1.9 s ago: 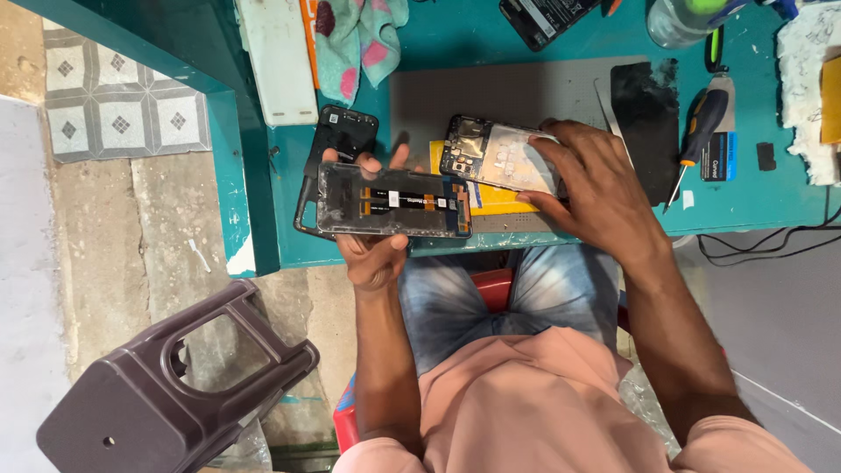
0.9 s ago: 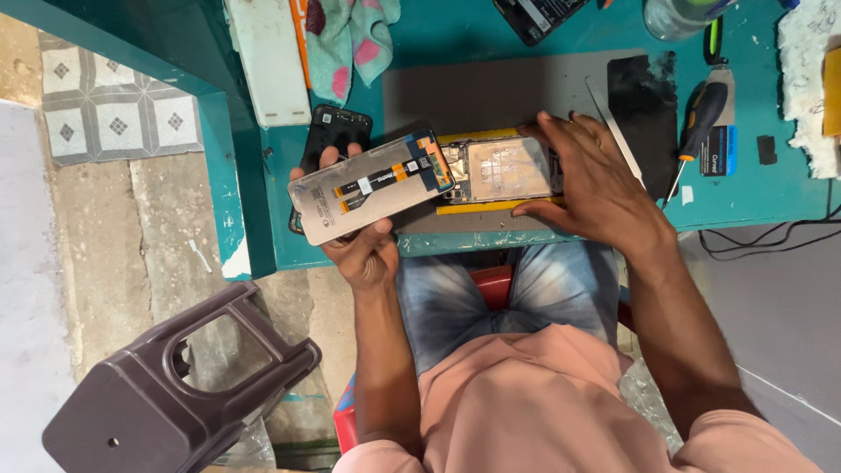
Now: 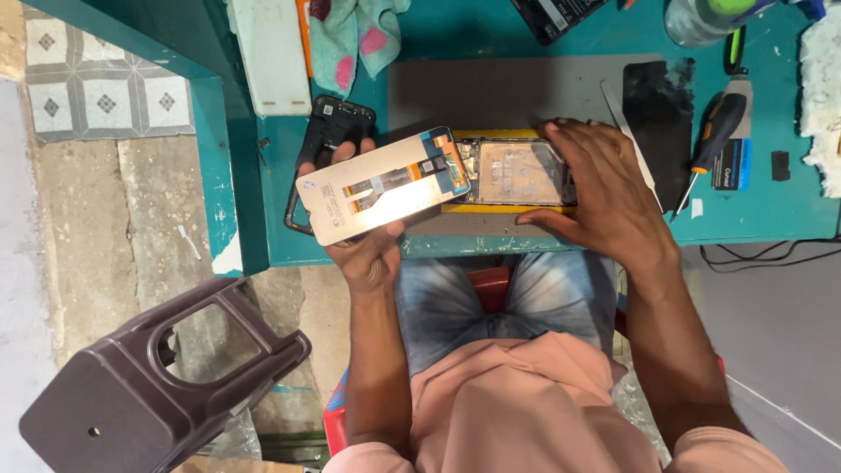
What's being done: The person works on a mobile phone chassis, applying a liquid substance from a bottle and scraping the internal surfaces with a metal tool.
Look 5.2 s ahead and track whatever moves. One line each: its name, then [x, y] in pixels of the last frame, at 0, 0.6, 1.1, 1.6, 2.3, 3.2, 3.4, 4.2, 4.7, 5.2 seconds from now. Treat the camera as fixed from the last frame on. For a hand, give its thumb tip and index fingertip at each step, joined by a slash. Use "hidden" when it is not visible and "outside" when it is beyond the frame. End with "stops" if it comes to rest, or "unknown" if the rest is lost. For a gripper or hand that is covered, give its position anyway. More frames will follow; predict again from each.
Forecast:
phone display panel with flex cable: [382, 185] [389, 184] [387, 185] [398, 188] [427, 202] [437, 213] stops
phone chassis: [514, 172] [512, 173] [514, 169] [500, 162] stops
left hand: [400, 223]/[308, 162] [406, 224]/[317, 165] [404, 225]/[315, 165] [419, 233]/[333, 167] [440, 245]/[369, 166] [452, 256]/[390, 173] stops
right hand: [522, 231]/[553, 124] [528, 224]/[559, 122] [529, 226]/[592, 113] [532, 220]/[609, 107] [506, 245]/[517, 161] [512, 252]/[501, 190] [512, 253]/[499, 190] [504, 255]/[505, 185] [476, 234]/[482, 203] [481, 233]/[505, 206]

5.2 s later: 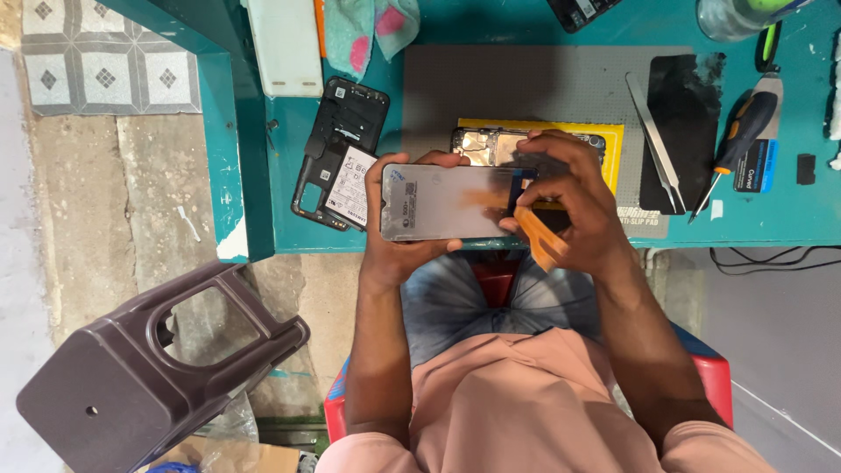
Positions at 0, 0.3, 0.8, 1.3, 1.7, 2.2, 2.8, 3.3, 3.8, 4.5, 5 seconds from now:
phone display panel with flex cable: [456, 202] [449, 201] [444, 196] [445, 197] [448, 196] [469, 195] [496, 172] [471, 208] [448, 215] [439, 216] [467, 209]
phone chassis: [515, 150] [515, 150] [515, 150] [515, 150] [515, 150] [515, 150] [515, 150] [515, 150] [534, 166] [538, 165] [583, 147]
left hand: [465, 248]/[407, 155] [456, 248]/[392, 152] [448, 246]/[381, 150] [449, 247]/[384, 152] [457, 247]/[389, 147] [447, 245]/[403, 142] [412, 179]/[425, 179] [427, 236]/[412, 131] [395, 241]/[394, 143] [379, 238]/[389, 144] [421, 230]/[417, 143]
right hand: [497, 225]/[525, 198] [518, 218]/[539, 191] [528, 216]/[548, 187] [522, 226]/[544, 191] [501, 260]/[518, 194] [517, 245]/[545, 185] [554, 195]/[573, 191] [551, 225]/[543, 213] [549, 214]/[575, 153] [545, 210]/[575, 137] [664, 181]/[561, 160]

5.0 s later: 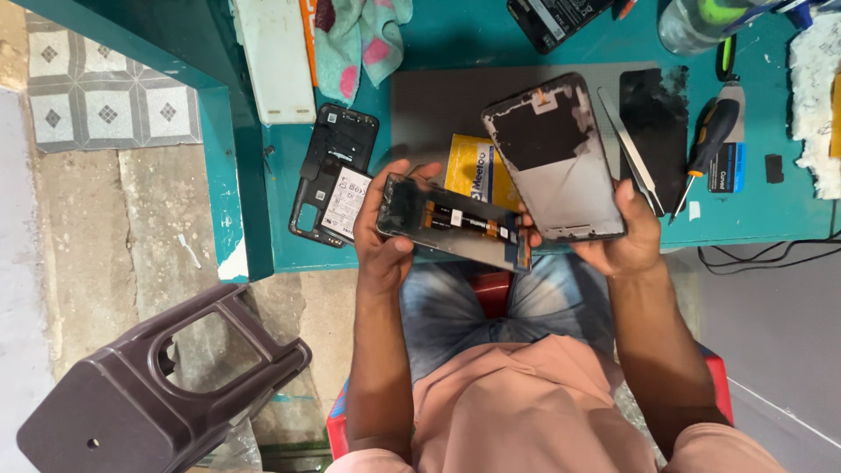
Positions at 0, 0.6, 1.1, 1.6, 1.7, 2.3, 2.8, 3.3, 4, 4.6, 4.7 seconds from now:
phone display panel with flex cable: [453, 222] [449, 238] [446, 246] [447, 243] [448, 242] [455, 237] [457, 235] [459, 232] [456, 233] [351, 203] [366, 194]
phone chassis: [553, 158] [515, 186] [518, 191] [535, 168] [536, 167] [535, 172] [479, 230] [479, 233] [491, 227] [548, 168] [548, 163]
left hand: [410, 243]/[404, 162] [412, 242]/[414, 167] [407, 251]/[416, 173] [409, 252]/[415, 177] [411, 250]/[416, 172] [424, 255]/[417, 170] [436, 270]/[412, 176] [428, 280]/[408, 178] [425, 280]/[403, 173] [289, 199]/[261, 164] [307, 184]/[279, 157]
right hand: [635, 186]/[541, 172] [590, 215]/[528, 182] [601, 214]/[531, 189] [618, 187]/[538, 158] [620, 187]/[537, 159] [609, 202]/[538, 166] [497, 274]/[518, 203] [495, 281]/[517, 196] [512, 274]/[563, 170] [580, 243]/[602, 153] [583, 241]/[597, 156]

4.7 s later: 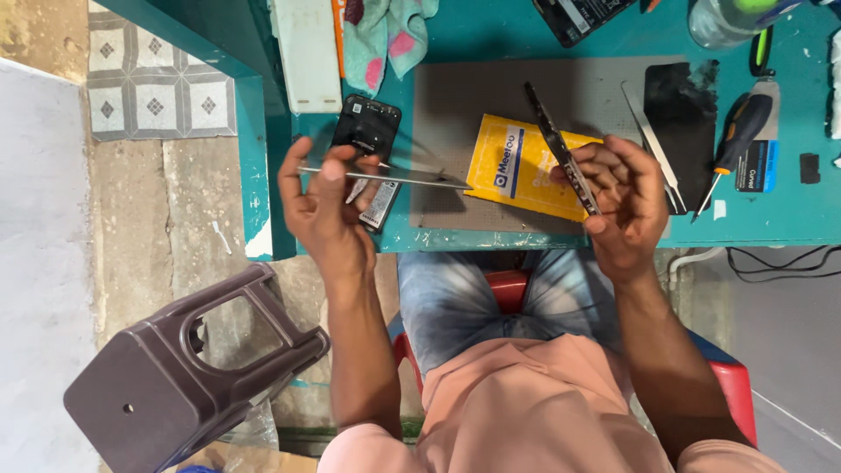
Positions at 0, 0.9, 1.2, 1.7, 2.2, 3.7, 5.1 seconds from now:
phone display panel with flex cable: [385, 177] [445, 146] [447, 145] [434, 145] stops
phone chassis: [562, 150] [543, 151] [548, 174] [554, 165] [559, 165] [557, 160] [547, 170]
metal tweezers: [653, 142] [653, 142] [653, 142] [646, 114] [695, 101] [723, 129] [740, 145]
black and orange screwdriver: [742, 134] [742, 134] [742, 134] [742, 134] [787, 110] [761, 125] [761, 125]
black rectangular sheet: [681, 134] [681, 134] [681, 134] [685, 112] [705, 130] [721, 130] [731, 140]
blue and black tweezer package: [757, 166] [757, 166] [757, 166] [757, 166] [795, 147] stops
left hand: [331, 165]/[306, 142] [465, 193]/[410, 149] [472, 200]/[422, 154] [500, 213]/[456, 168] [537, 213]/[535, 181] [545, 202]/[519, 132] [533, 217]/[513, 150]
right hand: [595, 227]/[612, 145] [549, 202]/[600, 136] [560, 221]/[590, 141] [626, 157]/[643, 118] [680, 151]/[690, 107] [725, 184]/[723, 103] [660, 41]/[646, 35]

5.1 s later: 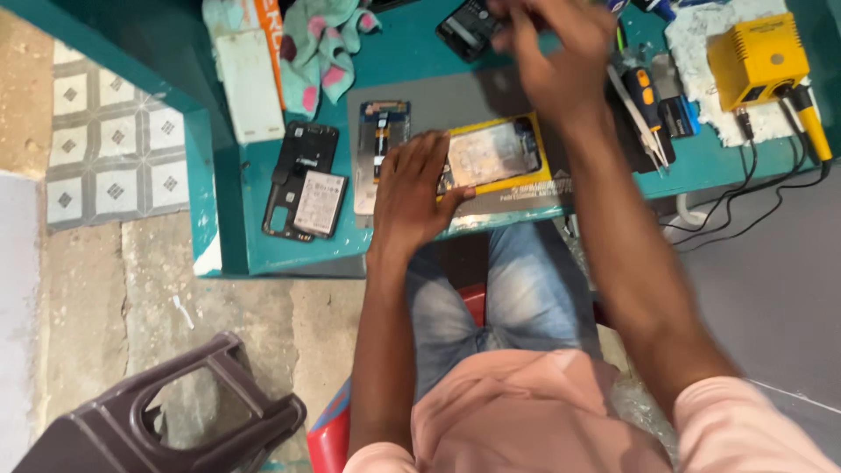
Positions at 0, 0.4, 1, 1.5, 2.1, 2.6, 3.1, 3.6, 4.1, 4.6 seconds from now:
clear plastic bottle: [580, 4] [580, 4] [580, 4] [580, 4] [580, 4] [580, 4] outside outside outside outside
left hand: [474, 192]/[443, 136] [465, 191]/[441, 139] [467, 192]/[439, 139] [478, 193]/[444, 125] [476, 183]/[416, 115] [484, 181]/[447, 117] [483, 181]/[449, 123] stops
right hand: [523, 15]/[510, 10] [540, 110]/[532, 97] [526, 121]/[519, 102] [527, 198]/[523, 112] [528, 185]/[526, 112] [528, 183]/[529, 108] outside [493, 35]/outside [519, 13]/outside unknown

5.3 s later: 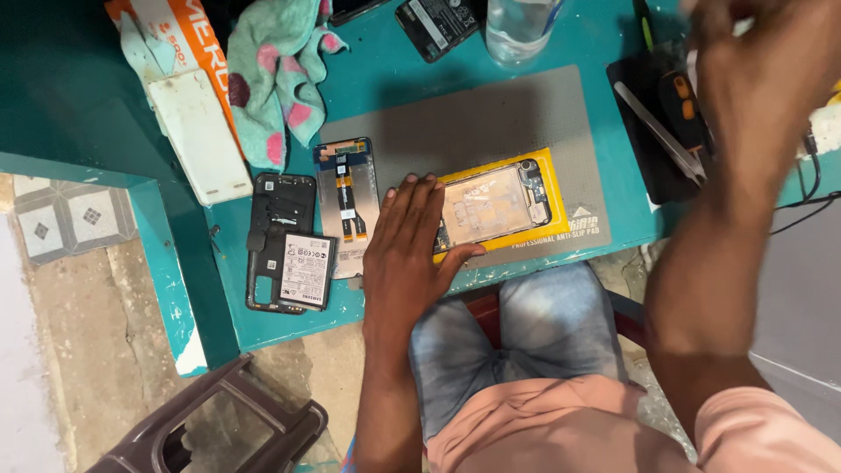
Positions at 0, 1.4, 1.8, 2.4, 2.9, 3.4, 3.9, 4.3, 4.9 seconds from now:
metal tweezers: [661, 133] [658, 135] [640, 165] [630, 161] [626, 157] [682, 147] [633, 229] [617, 214] [623, 219]
right hand: [712, 27]/[709, 31] [607, 166]/[633, 144] [587, 186]/[607, 174] [579, 187]/[601, 170] [574, 187]/[590, 162] [635, 178]/[626, 174] [586, 234]/[598, 210] [581, 227]/[589, 205] [585, 229]/[588, 212]

